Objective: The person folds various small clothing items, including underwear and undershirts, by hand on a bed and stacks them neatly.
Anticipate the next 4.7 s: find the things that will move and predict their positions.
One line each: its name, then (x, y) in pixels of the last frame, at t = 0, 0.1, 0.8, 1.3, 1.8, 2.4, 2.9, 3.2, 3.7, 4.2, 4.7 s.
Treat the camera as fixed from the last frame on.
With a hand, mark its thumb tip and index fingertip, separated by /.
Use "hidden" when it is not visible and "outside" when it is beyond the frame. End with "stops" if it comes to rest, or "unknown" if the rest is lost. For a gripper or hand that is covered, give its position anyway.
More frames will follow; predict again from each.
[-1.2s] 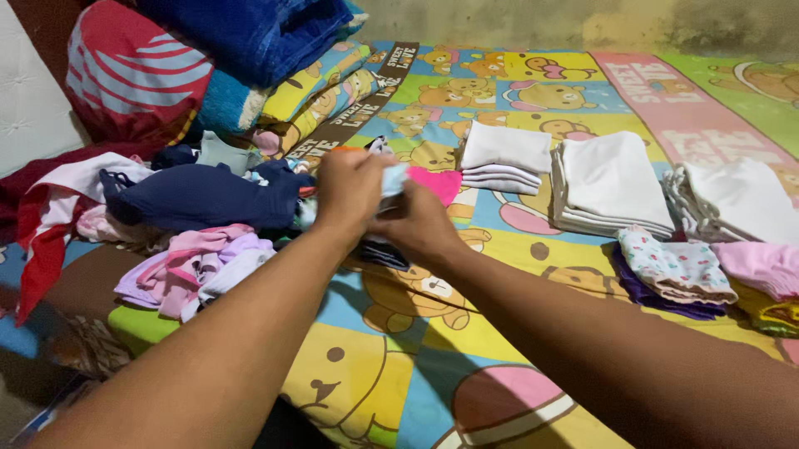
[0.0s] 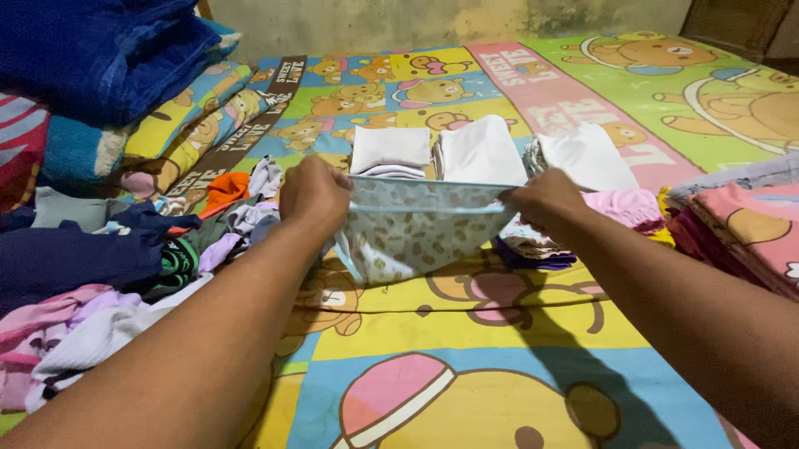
light blue patterned underwear: (418, 227) (418, 236) (419, 264) (423, 267) (426, 313) (414, 312) (423, 298) (426, 299) (421, 313) (411, 320) (423, 317)
left hand: (334, 191)/(344, 187) (341, 191)/(335, 184) (342, 290)/(344, 284) (336, 292)/(335, 299) (363, 291)/(342, 296) (381, 321)/(349, 313) (418, 295)/(415, 278) (425, 303)/(400, 272) (380, 303)/(353, 277) (354, 295)/(334, 293) (335, 293)/(345, 302)
right hand: (505, 198)/(517, 212) (492, 199)/(502, 212) (494, 282)/(501, 280) (515, 292)/(510, 279) (486, 281)/(498, 276) (409, 297)/(406, 266) (425, 303)/(429, 275) (440, 290)/(448, 269) (425, 257)/(414, 234) (436, 293)/(433, 279) (396, 366)/(384, 328)

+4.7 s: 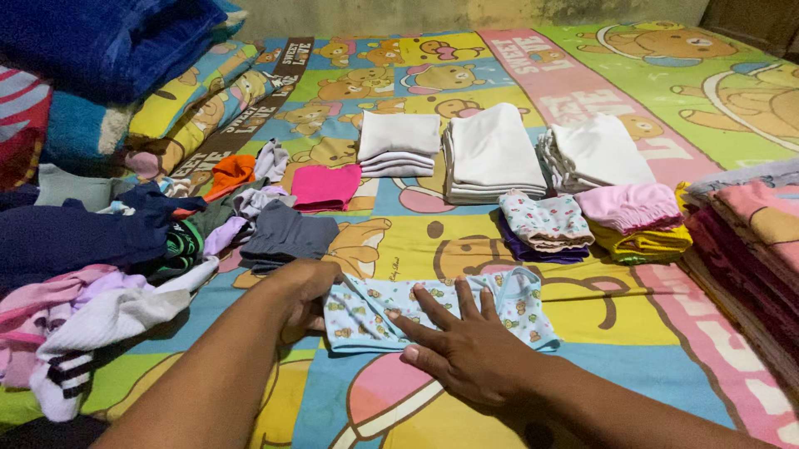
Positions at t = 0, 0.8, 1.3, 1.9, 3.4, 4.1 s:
light blue patterned underwear: (434, 307) (479, 299) (481, 304) (473, 301) (455, 268) (555, 182)
left hand: (345, 280)/(355, 289) (440, 265)/(415, 268) (482, 327)/(462, 283) (474, 324)/(439, 300) (420, 264)/(424, 273) (538, 179)/(511, 173)
right hand: (409, 354)/(396, 316) (470, 341)/(467, 347) (543, 323)/(562, 289) (518, 315)/(535, 332) (462, 269)/(469, 278) (579, 196)/(591, 189)

